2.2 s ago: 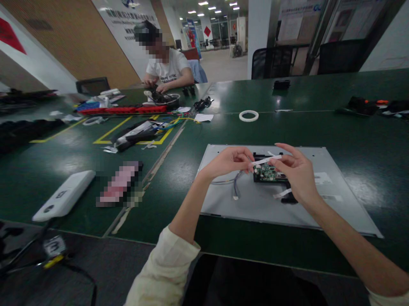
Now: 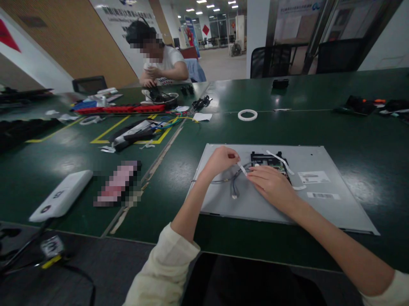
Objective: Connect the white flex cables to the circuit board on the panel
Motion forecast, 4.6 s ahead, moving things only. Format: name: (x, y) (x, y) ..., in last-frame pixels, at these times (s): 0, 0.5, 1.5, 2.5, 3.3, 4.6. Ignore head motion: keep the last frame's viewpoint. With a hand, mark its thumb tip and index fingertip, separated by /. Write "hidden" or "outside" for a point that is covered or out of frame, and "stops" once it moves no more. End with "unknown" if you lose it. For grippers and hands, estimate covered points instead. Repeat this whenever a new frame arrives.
white flex cable strip: (298, 188) (298, 188) (298, 188) (290, 188) (297, 180) (291, 187)
left hand: (238, 160)/(240, 162) (235, 163)/(236, 164) (229, 161)/(231, 162) (258, 170)/(259, 171) (284, 189)/(284, 194) (282, 191)/(270, 196)
right hand: (253, 182)/(246, 180) (249, 188)/(240, 187) (275, 170)/(270, 169) (298, 185)/(297, 188) (305, 179)/(301, 181) (302, 186)/(308, 189)

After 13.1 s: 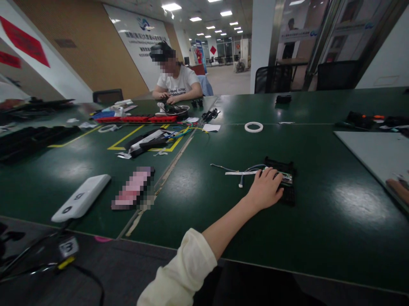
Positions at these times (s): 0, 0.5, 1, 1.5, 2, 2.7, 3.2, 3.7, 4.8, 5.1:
gray display panel: hidden hidden hidden (326, 187) (289, 193) (285, 192) stops
green circuit board in black bracket: (280, 178) (280, 177) (282, 170) (277, 169) (268, 171) (267, 173) (267, 173) (267, 173) (276, 182) (276, 182)
white flex cable strip: (240, 173) (240, 173) (239, 172) (237, 174) (231, 180) (252, 177) stops
white flex cable strip: hidden (389, 187) (350, 194) (323, 199) (296, 206) (295, 205) (295, 205) (309, 196) (303, 200) (303, 200)
white flex cable strip: hidden hidden hidden (335, 170) (296, 172) (293, 173) (293, 173) (293, 173) (292, 171) (293, 167)
left hand: (283, 189)/(284, 177) (283, 187)/(284, 178) (281, 181)/(285, 172) (279, 179)/(282, 170) (272, 180)/(271, 173) (270, 181)/(270, 174) unknown

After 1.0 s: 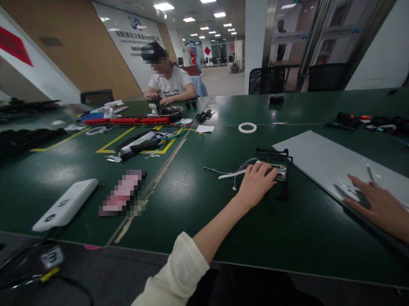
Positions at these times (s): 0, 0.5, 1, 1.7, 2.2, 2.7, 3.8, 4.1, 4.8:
gray display panel: hidden (317, 187) (281, 193) stops
green circuit board in black bracket: (273, 171) (269, 171) (261, 173) (260, 174) (260, 174) (260, 174) (268, 183) (268, 183) (275, 183)
white flex cable strip: (232, 174) (230, 176) (223, 183) (240, 181) stops
white flex cable strip: (339, 193) (315, 199) (288, 207) (287, 205) (287, 205) (301, 196) (296, 199) stops
white flex cable strip: hidden (325, 170) (287, 172) (285, 174) (285, 174) (285, 174) (284, 171) (285, 168) (289, 154)
left hand: (274, 182)/(277, 173) (272, 180)/(274, 171) (265, 181)/(264, 174) (264, 182)/(263, 176) unknown

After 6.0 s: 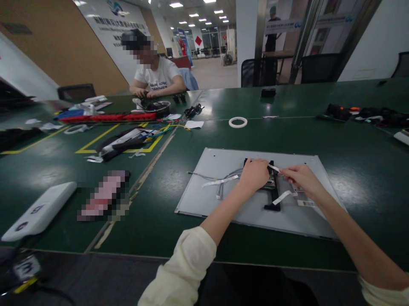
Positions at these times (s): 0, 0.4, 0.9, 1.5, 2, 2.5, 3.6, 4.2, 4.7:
white flex cable strip: (274, 168) (274, 169) (275, 169) (278, 171) (273, 168) (273, 168) (265, 166) stops
left hand: (265, 168)/(269, 166) (265, 169)/(269, 165) (265, 169)/(269, 166) (264, 169)/(267, 167) (240, 150)/(240, 137) (199, 156)/(195, 152) (242, 166)/(243, 163) (240, 163)/(241, 165) (240, 163)/(241, 165)
right hand: (279, 171)/(279, 176) (280, 176)/(280, 179) (281, 173)/(280, 176) (288, 175)/(286, 181) (316, 176)/(316, 167) (310, 174)/(313, 162) (275, 171)/(276, 167) (275, 169)/(274, 165) (277, 173)/(276, 169)

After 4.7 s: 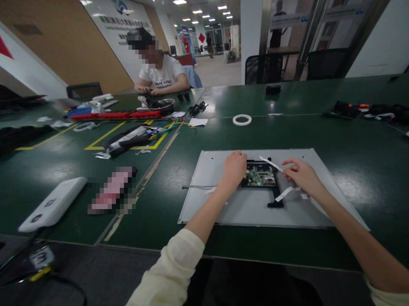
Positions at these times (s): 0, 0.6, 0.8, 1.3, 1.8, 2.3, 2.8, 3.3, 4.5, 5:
left hand: (245, 159)/(245, 162) (245, 159)/(246, 161) (246, 159)/(246, 161) (247, 157)/(245, 160) (254, 159)/(253, 160) (271, 167)/(274, 170) (282, 186)/(277, 198) (271, 186)/(270, 194) (273, 193)/(266, 195) (272, 194)/(265, 196)
right hand: (283, 170)/(282, 166) (282, 173)/(281, 171) (283, 175)/(284, 174) (287, 178)/(283, 182) (292, 191)/(291, 192) (292, 188)/(291, 191) (287, 189)/(284, 189) (287, 190)/(284, 189) (289, 193)/(289, 192) (291, 193)/(292, 192)

